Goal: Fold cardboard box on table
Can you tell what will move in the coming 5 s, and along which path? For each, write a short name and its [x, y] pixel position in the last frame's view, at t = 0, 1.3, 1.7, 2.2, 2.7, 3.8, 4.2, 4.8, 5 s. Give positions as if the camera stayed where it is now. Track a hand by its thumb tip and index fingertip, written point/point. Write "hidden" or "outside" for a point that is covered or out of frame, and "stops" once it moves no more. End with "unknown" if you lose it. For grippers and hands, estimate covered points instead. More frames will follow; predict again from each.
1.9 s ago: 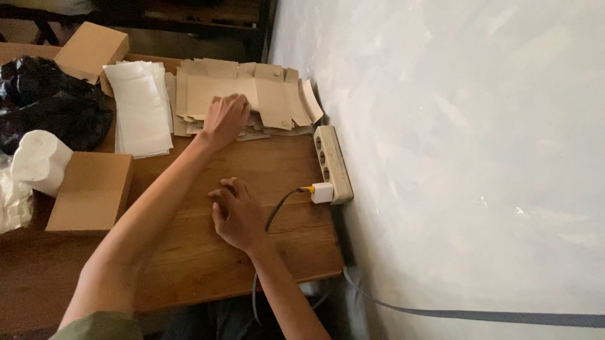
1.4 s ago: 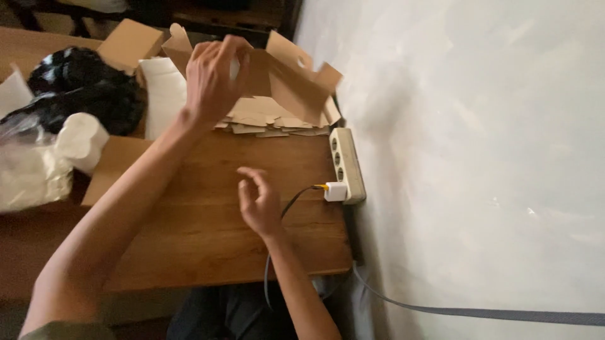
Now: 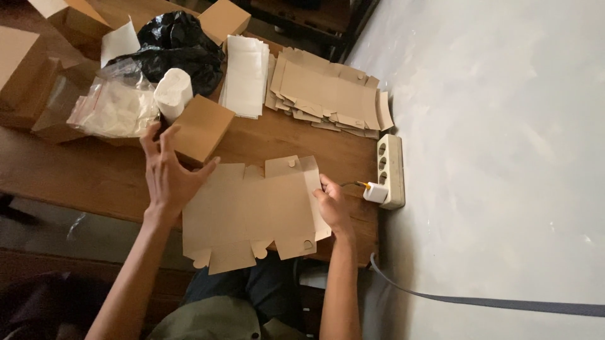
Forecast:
flat die-cut cardboard box blank: [253, 210] [258, 199] [257, 194] [269, 191] [271, 190] [267, 190] [266, 191] [262, 198] [262, 198]
closed brown cardboard box: [200, 128] [223, 109] stops
left hand: [213, 164]/[178, 126] [263, 213]/[261, 181] [267, 234]/[263, 186] [274, 230]/[272, 185] [300, 232]/[300, 191] [308, 212]/[317, 185] [311, 217]/[314, 187] [229, 145]/[231, 129] [234, 145]/[222, 128]
right hand: [309, 195]/[302, 174] [311, 193]/[312, 175] [305, 210]/[323, 184] [311, 223]/[332, 205] [327, 221]/[336, 202] [315, 221]/[316, 208] [314, 216]/[325, 204] [314, 220]/[323, 207] [315, 222]/[323, 208]

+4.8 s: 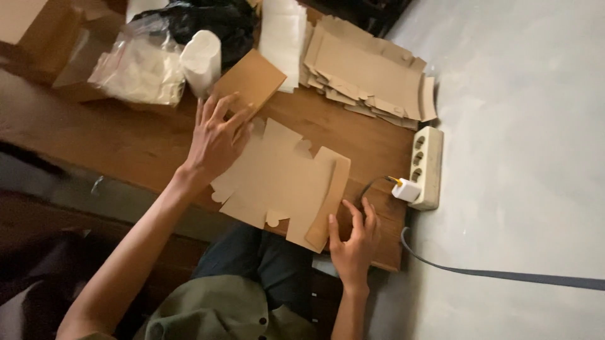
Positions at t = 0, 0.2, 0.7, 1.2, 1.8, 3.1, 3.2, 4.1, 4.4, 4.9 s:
closed brown cardboard box: [248, 85] [249, 85] [190, 145] [119, 143] [169, 147] [176, 128] stops
white paper roll: [200, 62] [200, 62] [200, 62] [200, 62] [200, 62] [200, 62] [200, 62] [225, 71] [212, 70] [220, 70]
left hand: [249, 124]/[253, 107] [255, 124]/[243, 104] [177, 178]/[167, 160] [106, 173]/[111, 143] [185, 172]/[163, 156] [190, 115]/[158, 83] [204, 98]/[164, 57] [213, 86]/[212, 58] [200, 86]/[199, 49] [282, 199]/[299, 179]
right hand: [333, 217]/[343, 204] [333, 219]/[344, 204] [333, 224]/[343, 210] [329, 228]/[336, 206] [301, 225]/[302, 201] [305, 224]/[305, 199] [305, 225]/[304, 198] [305, 221]/[306, 196] [307, 221]/[307, 197] [302, 212]/[302, 193]

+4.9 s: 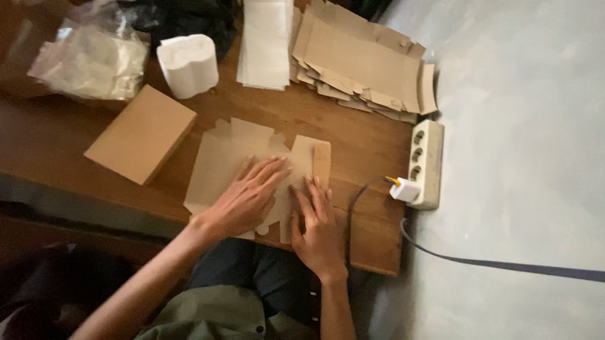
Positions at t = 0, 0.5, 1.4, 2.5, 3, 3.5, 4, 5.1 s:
flat die-cut cardboard box blank: [259, 181] [259, 177] [264, 173] stops
left hand: [272, 197]/[289, 175] [310, 205]/[310, 161] [314, 209]/[321, 175] stops
right hand: [294, 211]/[293, 190] [313, 215]/[318, 186] [327, 183]/[338, 190] [325, 196]/[332, 205] [336, 156]/[340, 162] [327, 194]/[332, 204] [330, 180]/[335, 189] [329, 194]/[334, 206]

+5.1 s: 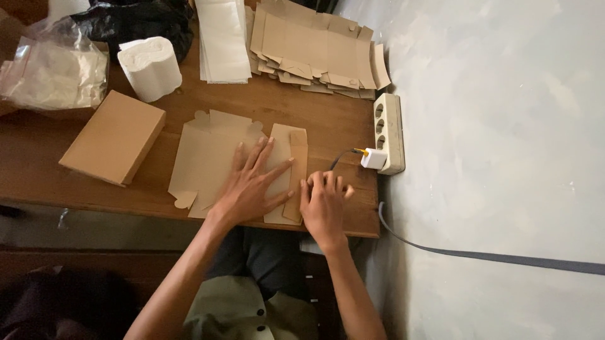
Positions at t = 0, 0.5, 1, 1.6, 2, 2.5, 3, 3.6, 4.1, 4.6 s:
flat die-cut cardboard box blank: [239, 168] [239, 168] [239, 167] [238, 168] [238, 167] [239, 167] [240, 168] [241, 173] [265, 180] [263, 182]
left hand: [292, 196]/[292, 163] [291, 196]/[292, 164] [292, 197]/[291, 164] [291, 195]/[293, 162] [290, 195]/[291, 163] [291, 196]/[292, 164] [290, 196]/[294, 162] [269, 179]/[270, 146] [229, 229]/[228, 200] [175, 195]/[153, 171]
right hand: [305, 180]/[311, 190] [308, 146]/[314, 153] [305, 180]/[310, 189] [305, 154]/[310, 160] [301, 166]/[307, 170] [299, 175]/[306, 180] [305, 150]/[313, 154] [310, 190]/[297, 185] [335, 199]/[331, 175] [347, 177]/[351, 176]

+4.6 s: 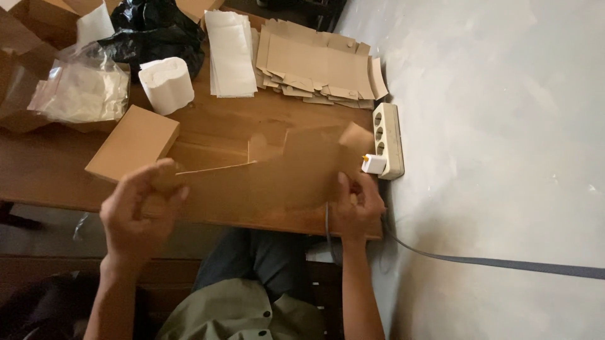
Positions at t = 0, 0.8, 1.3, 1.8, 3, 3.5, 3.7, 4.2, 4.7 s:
flat die-cut cardboard box blank: [265, 179] [246, 182] [240, 177] [241, 177] [243, 176] stops
left hand: [185, 191]/[165, 169] [271, 214]/[271, 186] [291, 202]/[282, 168] [294, 201]/[300, 177] [292, 201]/[292, 166] [295, 202]/[297, 173] stops
right hand: [344, 175]/[347, 175] [316, 187]/[314, 182] [288, 210]/[289, 200] [303, 205]/[317, 194] [303, 181]/[330, 176] [302, 186]/[328, 181] [307, 169]/[333, 169] [309, 168]/[329, 173] [303, 198]/[320, 192]

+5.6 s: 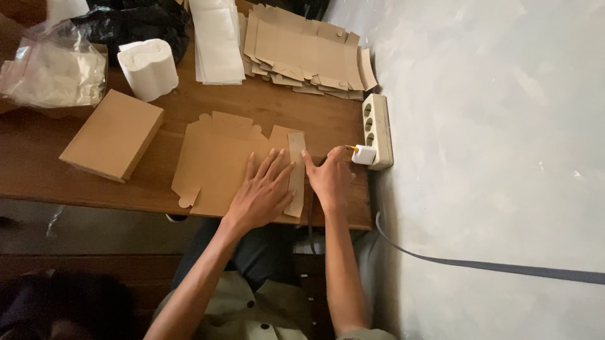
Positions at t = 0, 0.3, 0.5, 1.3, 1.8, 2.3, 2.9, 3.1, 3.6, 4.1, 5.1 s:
right hand: [303, 153]/[329, 155] [300, 180]/[321, 172] [297, 190]/[315, 177] [298, 187]/[314, 177] [305, 154]/[322, 159] [303, 159]/[317, 162] [297, 189]/[309, 168] [301, 180]/[313, 165] [304, 157]/[310, 156] [305, 184]/[310, 189] [301, 179]/[302, 172]

